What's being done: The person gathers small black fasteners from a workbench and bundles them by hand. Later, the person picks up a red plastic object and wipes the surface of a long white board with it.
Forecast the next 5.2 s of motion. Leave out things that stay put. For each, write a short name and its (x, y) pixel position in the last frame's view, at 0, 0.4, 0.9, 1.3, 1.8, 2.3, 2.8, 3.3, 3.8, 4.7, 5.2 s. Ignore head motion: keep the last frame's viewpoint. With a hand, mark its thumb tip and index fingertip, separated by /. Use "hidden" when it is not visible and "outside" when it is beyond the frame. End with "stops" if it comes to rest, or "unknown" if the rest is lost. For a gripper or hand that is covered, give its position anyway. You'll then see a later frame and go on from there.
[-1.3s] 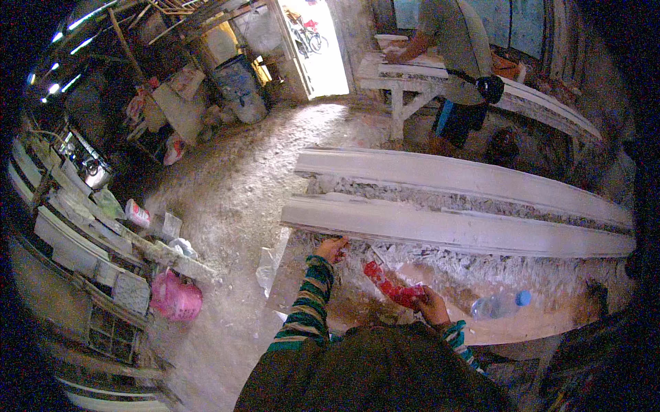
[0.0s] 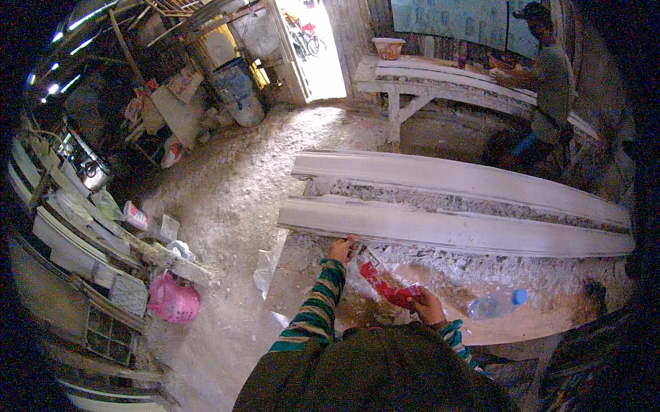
red plastic piece: (389, 289) (388, 290) (388, 289) (388, 289) (389, 291) (388, 290) (394, 280) (396, 269) stops
left hand: (353, 234)/(352, 245) (353, 236)/(353, 245) (351, 235)/(352, 244) (351, 236)/(351, 243) (350, 236)/(352, 243) (345, 245)/(348, 247) (386, 273)/(385, 260) (351, 262)/(372, 255) (417, 303)/(425, 268) (343, 304)/(391, 313) (345, 360)/(356, 345)
right hand: (409, 300)/(411, 291) (409, 301)/(411, 291) (410, 300)/(413, 290) (409, 300)/(412, 291) (410, 301)/(412, 290) (408, 300)/(410, 292) (412, 290)/(414, 279) (418, 286)/(430, 264) (430, 258)/(416, 247) (404, 290)/(403, 274) (372, 340)/(355, 357)

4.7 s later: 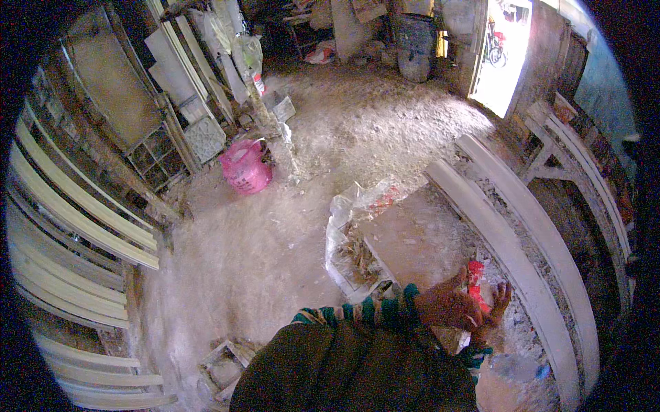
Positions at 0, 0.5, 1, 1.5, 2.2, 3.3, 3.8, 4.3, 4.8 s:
broom with yellow handle: hidden hidden outside outside outside (197, 225) (261, 151) (290, 85) (313, 49)
left hand: (465, 273)/(489, 306) (408, 323)/(423, 316) (363, 308)/(373, 332) (331, 274)/(336, 268) (278, 325)/(279, 324) (273, 259)/(271, 249) (288, 208)/(287, 202) (311, 147)/(312, 143) (332, 95)/(333, 94)
right hand: (490, 300)/(496, 287) (446, 320)/(422, 325) (320, 330)/(335, 313) outside outside (230, 248)/(236, 250) (287, 146)/(283, 151) (323, 76)/(307, 91) (325, 52)/(323, 65)

